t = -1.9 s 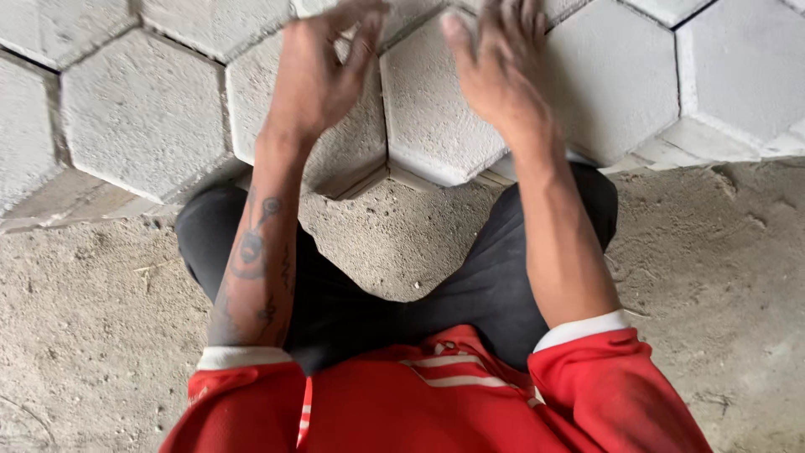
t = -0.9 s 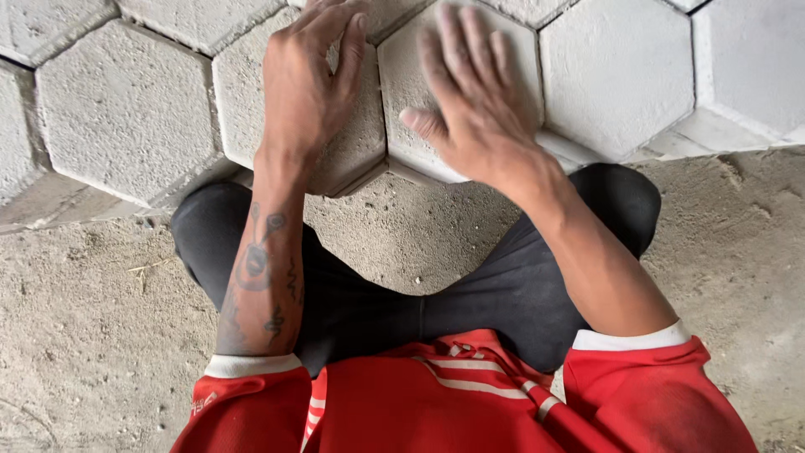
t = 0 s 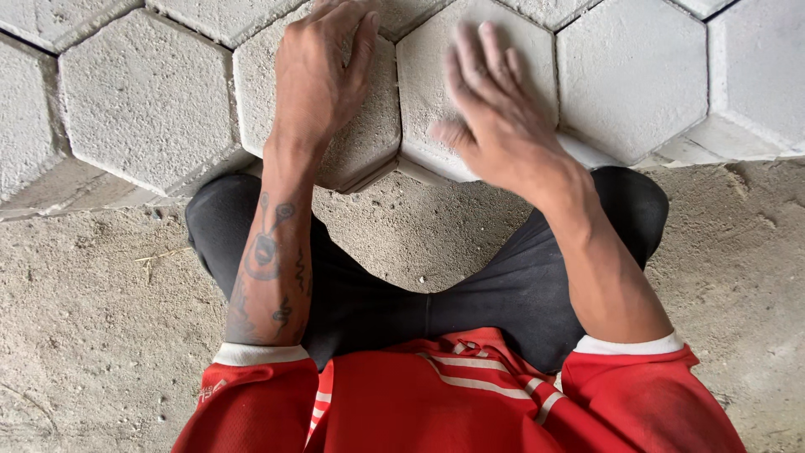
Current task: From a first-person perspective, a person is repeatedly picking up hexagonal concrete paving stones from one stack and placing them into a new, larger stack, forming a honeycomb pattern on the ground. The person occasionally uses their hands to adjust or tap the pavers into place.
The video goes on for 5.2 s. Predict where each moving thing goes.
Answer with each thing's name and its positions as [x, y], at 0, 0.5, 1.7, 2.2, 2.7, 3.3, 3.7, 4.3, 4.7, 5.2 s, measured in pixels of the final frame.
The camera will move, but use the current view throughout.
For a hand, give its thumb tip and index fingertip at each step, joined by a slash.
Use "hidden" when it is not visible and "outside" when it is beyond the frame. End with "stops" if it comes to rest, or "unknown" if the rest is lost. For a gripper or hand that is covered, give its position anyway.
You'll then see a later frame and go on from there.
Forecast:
left hand: [371, 17]/[357, 45] [371, 21]/[355, 47] [383, 38]/[364, 58] [391, 40]/[367, 62] [424, 53]/[407, 70] [430, 46]/[436, 44] [396, 28]/[404, 13] [354, 16]/outside [328, 5]/outside [342, 12]/outside
right hand: [430, 134]/[442, 48] [428, 206]/[416, 102] [456, 145]/[512, 36] [486, 113]/[539, 27] [494, 133]/[551, 26] [488, 120]/[554, 20] [457, 95]/[464, 37] outside outside outside

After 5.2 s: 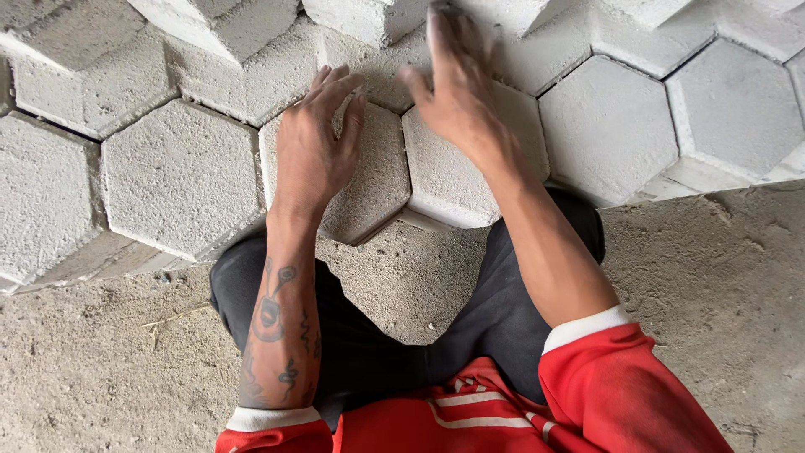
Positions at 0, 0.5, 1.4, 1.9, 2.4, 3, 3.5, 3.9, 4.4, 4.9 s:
left hand: [362, 100]/[363, 76] [364, 98]/[365, 77] [367, 102]/[369, 85] [383, 120]/[383, 94] [382, 123]/[382, 160] [317, 139]/[327, 117] [326, 148]/[346, 135] [290, 120]/[308, 102] [297, 107]/[311, 95] [294, 106]/[308, 94]
right hand: [406, 70]/[438, 5] [421, 72]/[436, 8] [423, 123]/[452, 62] [429, 118]/[466, 58] [430, 117]/[464, 58] [416, 119]/[439, 60] [407, 117]/[430, 51] [411, 121]/[433, 57] [405, 56]/[475, 25] [411, 52]/[432, 5]

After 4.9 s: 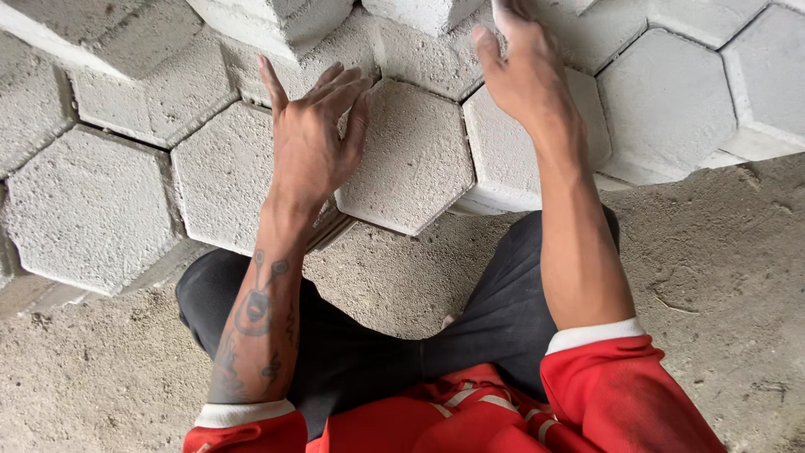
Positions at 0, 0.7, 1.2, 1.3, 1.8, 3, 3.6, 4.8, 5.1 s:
left hand: [366, 99]/[374, 86] [367, 100]/[374, 89] [366, 99]/[370, 85] [365, 100]/[370, 88] [329, 83]/[338, 81] [307, 80]/[313, 84] [317, 87]/[322, 79] [218, 64]/[241, 84] [224, 65]/[240, 72]
right hand: [474, 35]/outside [434, 93]/[485, 38] [398, 114]/[432, 46] [403, 102]/[455, 41] [393, 99]/[423, 39] [445, 86]/[445, 59] [438, 105]/[469, 54] [312, 89]/[359, 20] [319, 98]/[349, 35]

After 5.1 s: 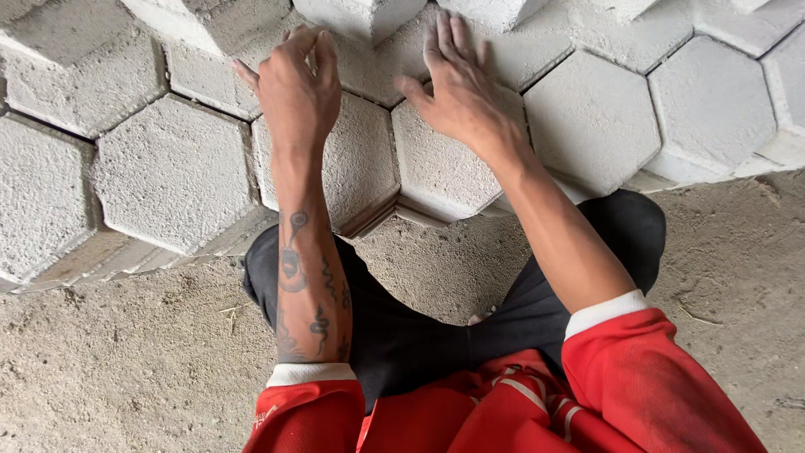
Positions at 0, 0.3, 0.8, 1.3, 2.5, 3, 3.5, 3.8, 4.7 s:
left hand: [328, 40]/[336, 50] [333, 42]/[342, 63] [366, 48]/[373, 65] [389, 100]/[391, 90] [511, 152]/[489, 99] [534, 172]/[497, 134] [506, 146]/[476, 88] [539, 228]/[537, 177] [328, 41]/[306, 16]
right hand: [399, 81]/[429, 26] [404, 80]/[406, 37] [482, 105]/[484, 65] [470, 107]/[457, 72] [584, 69]/[605, 90] unknown

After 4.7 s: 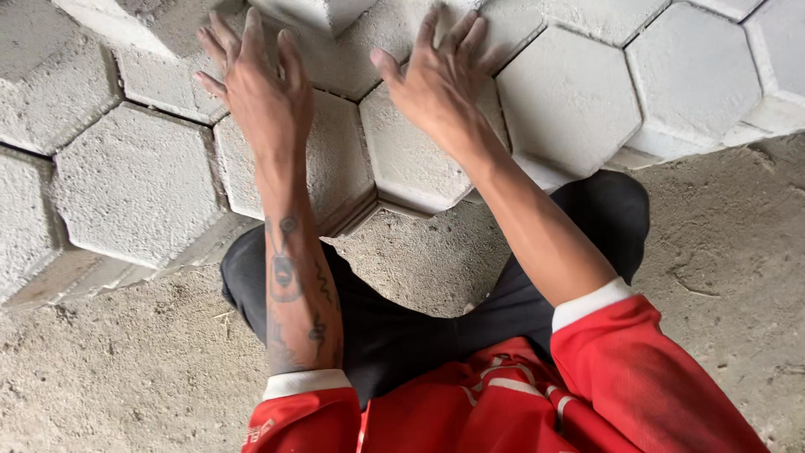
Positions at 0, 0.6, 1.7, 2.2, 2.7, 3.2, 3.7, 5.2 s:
left hand: [282, 37]/[257, 11] [261, 31]/[245, 9] [269, 76]/[289, 81] [341, 98]/[337, 78] [242, 83]/[247, 111] [154, 142]/[170, 118] [146, 144]/[162, 111] [185, 123]/[200, 104]
right hand: [373, 55]/[438, 7] [355, 67]/[374, 5] [395, 125]/[398, 80] [403, 122]/[399, 79] [407, 119]/[402, 88] [366, 99]/[416, 52] [359, 98]/[416, 58] [226, 193]/[236, 126]

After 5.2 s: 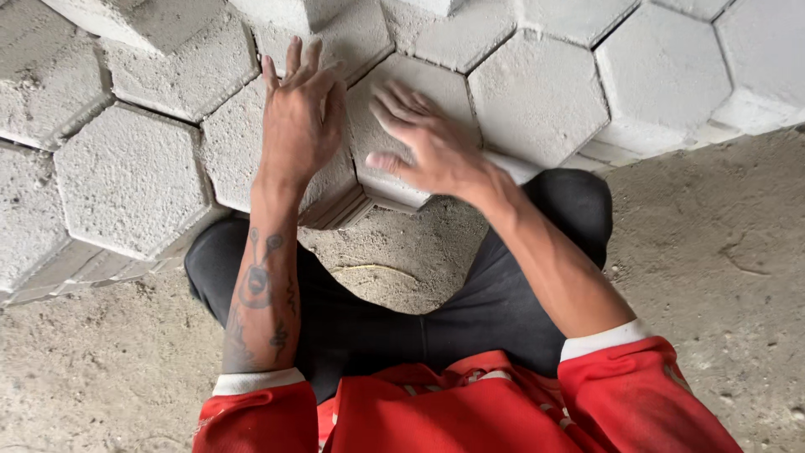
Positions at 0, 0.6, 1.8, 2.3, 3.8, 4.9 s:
left hand: [338, 85]/[348, 68] [303, 92]/[314, 83] [261, 76]/[265, 53] [258, 78]/[264, 55] [314, 92]/[309, 113] [309, 104]/[329, 83]
right hand: [375, 147]/[375, 89] [383, 103]/[397, 54] [331, 48]/outside [347, 44]/outside [354, 173]/[351, 144] [388, 170]/[370, 168]

